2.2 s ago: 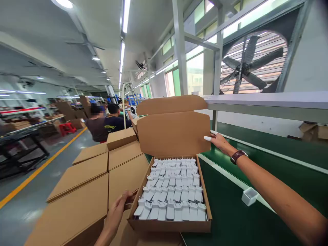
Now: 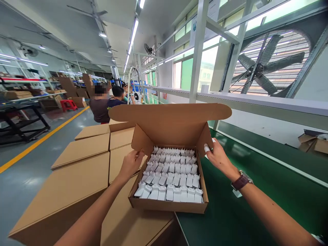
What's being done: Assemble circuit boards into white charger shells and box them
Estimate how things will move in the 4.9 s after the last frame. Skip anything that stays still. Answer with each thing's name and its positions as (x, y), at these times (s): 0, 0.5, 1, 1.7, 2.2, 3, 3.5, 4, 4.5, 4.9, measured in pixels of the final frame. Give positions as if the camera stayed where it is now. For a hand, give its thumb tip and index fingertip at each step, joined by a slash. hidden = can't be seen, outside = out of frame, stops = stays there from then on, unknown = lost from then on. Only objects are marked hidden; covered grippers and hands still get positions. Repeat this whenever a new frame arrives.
cardboard box filled with white chargers: (171, 169) (172, 163) (175, 153) (174, 156) (176, 161) (175, 162) (175, 162) (178, 161) (176, 166) (175, 166)
left hand: (145, 148)/(144, 154) (152, 153)/(152, 154) (160, 135)/(158, 137) (157, 141)/(158, 141) (151, 149)/(150, 155) (148, 164)/(150, 158) (148, 160)/(152, 147) (152, 160)/(153, 146) (142, 169)/(145, 154) (155, 159)/(157, 147)
right hand: (205, 145)/(204, 145) (201, 163)/(198, 160) (203, 138)/(203, 139) (202, 152)/(201, 153) (203, 156)/(201, 155) (205, 173)/(201, 162) (204, 168)/(201, 154) (205, 166)/(203, 153) (215, 174)/(211, 162) (199, 160)/(197, 148)

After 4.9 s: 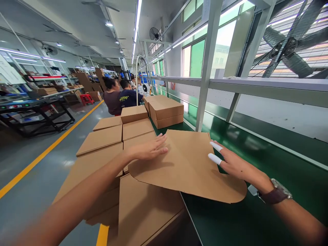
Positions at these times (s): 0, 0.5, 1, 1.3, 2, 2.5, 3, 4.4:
cardboard box filled with white chargers: (186, 161) (187, 163) (186, 166) (186, 166) (187, 167) (186, 167) (187, 166) (187, 151)
left hand: (164, 154)/(165, 141) (168, 163)/(166, 146) (152, 172)/(155, 171) (154, 174)/(159, 177) (150, 174)/(156, 175) (149, 174)/(153, 173) (154, 177)/(153, 163) (172, 163)/(165, 159)
right hand: (212, 157)/(210, 144) (202, 172)/(205, 156) (218, 184)/(221, 176) (216, 185)/(209, 184) (218, 185)/(212, 193) (218, 187)/(213, 182) (218, 189)/(220, 175) (212, 156)/(216, 149)

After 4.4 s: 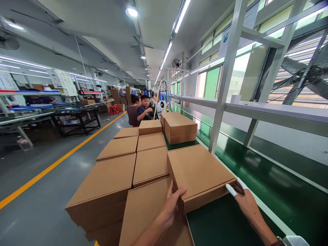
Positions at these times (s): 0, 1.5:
cardboard box filled with white chargers: (200, 175) (149, 140)
left hand: (184, 186)/(176, 180) (143, 148)/(140, 143)
right hand: (227, 185)/(232, 177) (170, 169)/(172, 160)

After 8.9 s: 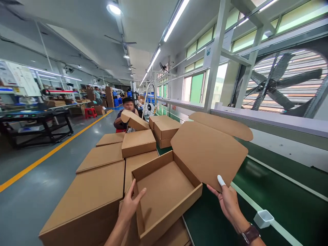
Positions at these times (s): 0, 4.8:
empty cardboard box: (177, 179) (192, 165)
white charger shell: (263, 219) (282, 240)

